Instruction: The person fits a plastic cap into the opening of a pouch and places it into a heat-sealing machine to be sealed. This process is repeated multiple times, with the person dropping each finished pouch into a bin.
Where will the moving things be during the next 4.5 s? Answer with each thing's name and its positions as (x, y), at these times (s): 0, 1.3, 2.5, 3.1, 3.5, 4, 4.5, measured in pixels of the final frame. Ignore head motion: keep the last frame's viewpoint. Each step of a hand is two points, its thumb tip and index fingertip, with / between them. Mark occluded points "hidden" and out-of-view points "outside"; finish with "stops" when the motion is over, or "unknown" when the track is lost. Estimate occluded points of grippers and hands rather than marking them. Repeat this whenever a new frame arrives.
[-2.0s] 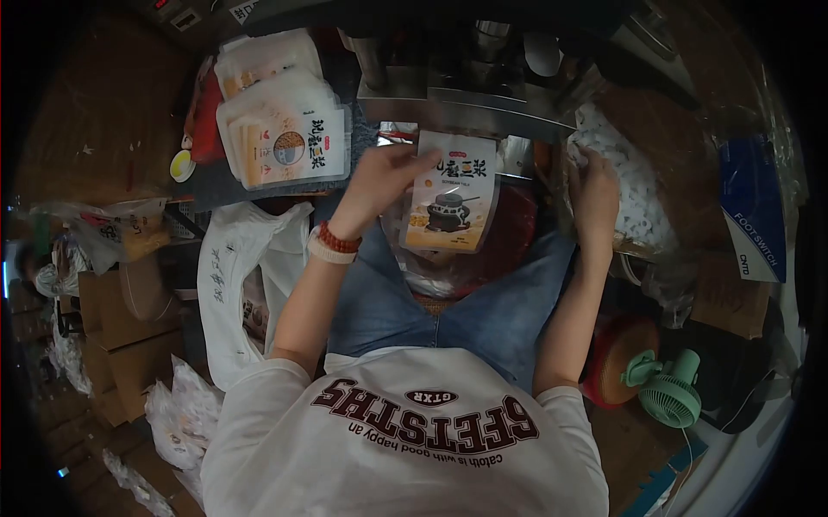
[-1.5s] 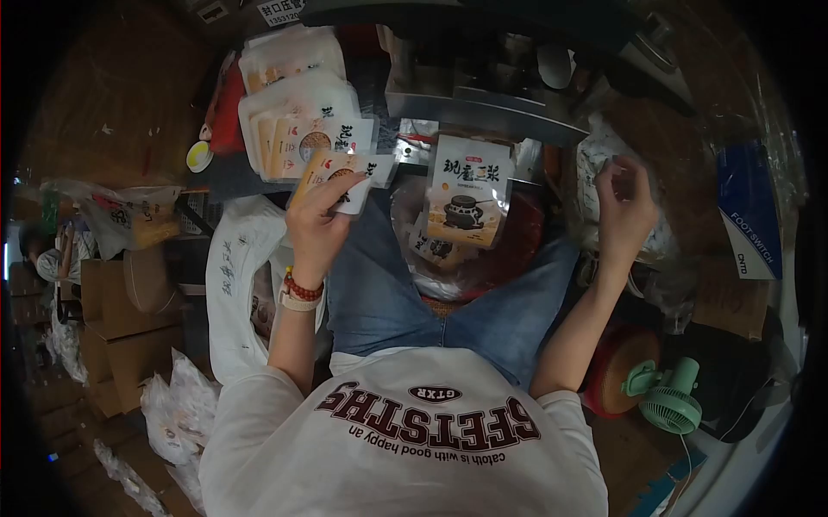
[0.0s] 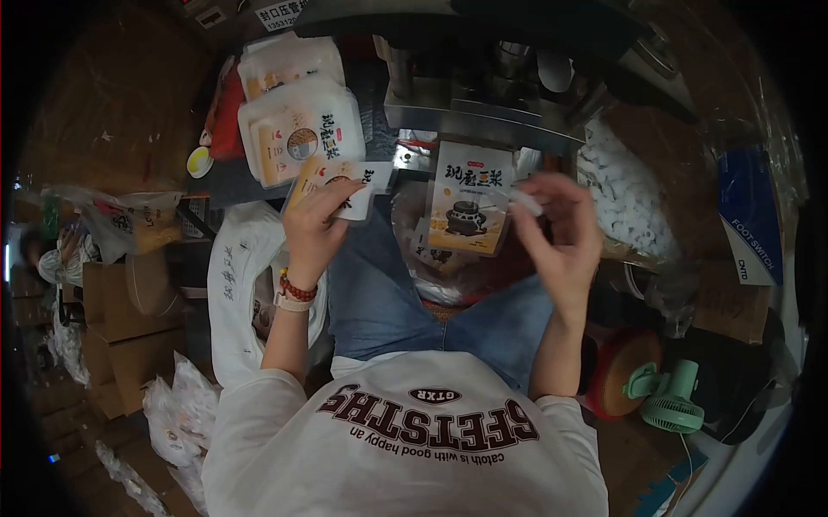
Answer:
printed soy milk pouch: (336, 189) (471, 198) hidden hidden hidden hidden hidden
printed soy milk pouch: (304, 145) (326, 166) (466, 205) (467, 206) hidden hidden hidden
printed soy milk pouch: hidden hidden (307, 140) (367, 198) (459, 232) (470, 200) (470, 196)
white plastic spout cap: hidden hidden hidden (484, 207) (474, 172) hidden hidden
left hand: (339, 218)/(356, 188) (337, 202)/(344, 164) (457, 166)/(459, 169) (364, 224)/(388, 195) (452, 207)/(453, 214) (461, 167)/(464, 172) (341, 118)/(330, 106)
right hand: (513, 210)/(533, 180) (600, 172)/(607, 163) (583, 182)/(589, 171) (490, 225)/(493, 200) (525, 193)/(538, 165) (583, 182)/(585, 165) unknown

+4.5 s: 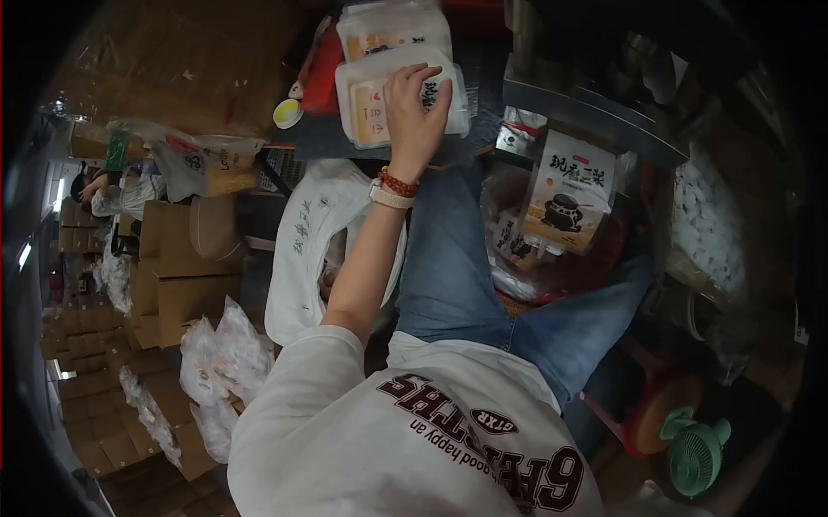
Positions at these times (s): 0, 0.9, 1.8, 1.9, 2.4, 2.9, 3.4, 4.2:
printed soy milk pouch: (401, 106) (401, 106) (427, 145) (446, 152) (563, 217) (580, 194) (582, 189) hidden
printed soy milk pouch: hidden hidden (401, 106) (401, 106) (401, 106) (401, 106) (439, 164) (563, 199)
white plastic spout cap: hidden hidden hidden (704, 227) (585, 209) hidden hidden hidden
white plastic spout cap: hidden hidden hidden hidden hidden hidden (616, 207) (582, 136)
left hand: (448, 88)/(437, 75) (467, 91)/(442, 54) (434, 174)/(449, 148) (447, 184)/(465, 156) (535, 238)/(543, 230) (572, 160)/(576, 169) (445, 191)/(467, 161) (571, 152)/(574, 167)

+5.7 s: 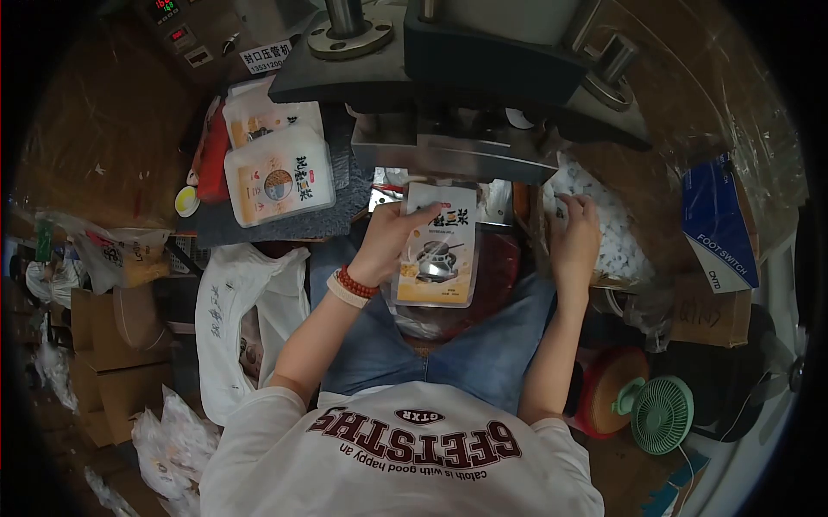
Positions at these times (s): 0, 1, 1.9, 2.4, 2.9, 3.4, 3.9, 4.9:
printed soy milk pouch: (281, 182) (391, 268) (440, 238) (440, 238) hidden hidden hidden hidden
printed soy milk pouch: hidden (283, 198) (285, 194) (358, 242) (411, 290) (439, 243) (441, 237) hidden
printed soy milk pouch: hidden hidden hidden (278, 183) (278, 183) (278, 183) (308, 207) (438, 245)
white plastic spout cap: hidden (428, 273) (440, 222) (446, 196) hidden hidden hidden hidden
white plastic spout cap: hidden hidden hidden (402, 287) (445, 289) hidden hidden hidden
left hand: (437, 208)/(444, 215) (382, 283)/(400, 262) (349, 216)/(309, 168) (368, 268)/(389, 243) (400, 293)/(422, 272) (439, 204)/(446, 204) (327, 249)/(326, 209) (440, 209)/(445, 221)
right hand: (556, 211)/(563, 197) (425, 294)/(476, 217) (553, 208)/(557, 190) (420, 284)/(423, 270) (448, 309)/(445, 268) (546, 210)/(549, 198) (553, 211)/(556, 197) (550, 227)/(557, 215)

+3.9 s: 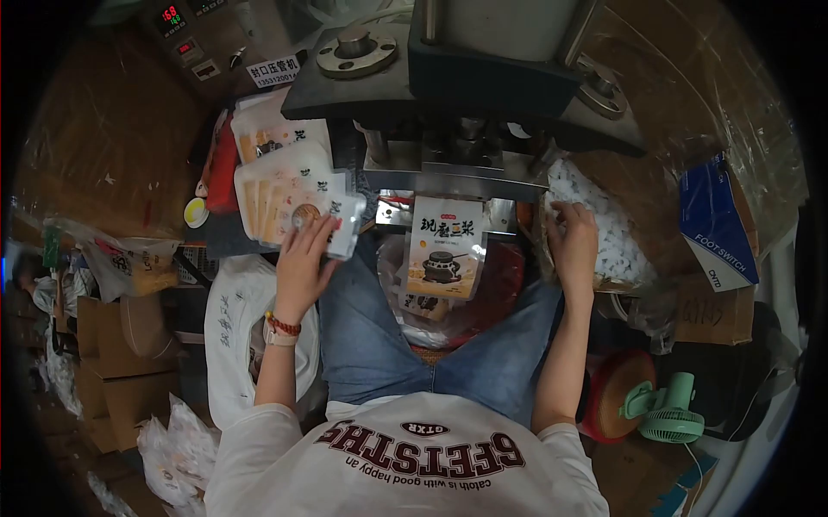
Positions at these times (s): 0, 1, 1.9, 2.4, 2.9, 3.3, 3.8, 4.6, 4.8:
printed soy milk pouch: (317, 218) (443, 254) (436, 249) hidden hidden hidden hidden hidden hidden
printed soy milk pouch: hidden (300, 203) (356, 264) (430, 271) (437, 284) (445, 256) (445, 250) hidden hidden
printed soy milk pouch: hidden hidden (286, 197) (286, 197) (286, 197) (286, 197) (305, 227) (433, 288) (444, 257)
white plastic spout cap: hidden hidden (422, 278) (505, 260) (456, 240) hidden hidden hidden hidden
white plastic spout cap: hidden hidden hidden hidden hidden hidden (572, 209) (450, 233) (451, 196)
left hand: (335, 259)/(335, 221) (445, 219)/(450, 230) (361, 291)/(381, 267) (419, 278)/(433, 256) (432, 282)/(435, 274) (443, 214)/(449, 220) (326, 262)/(325, 226) (431, 270)/(433, 265) (440, 217)/(450, 222)
right hand: (555, 218)/(557, 204) (553, 234)/(559, 222) (447, 294)/(439, 264) (504, 271)/(531, 227) (500, 258)/(513, 222) (548, 227)/(554, 209) (572, 214)/(577, 197) (499, 254)/(506, 219) (563, 214)/(572, 194)

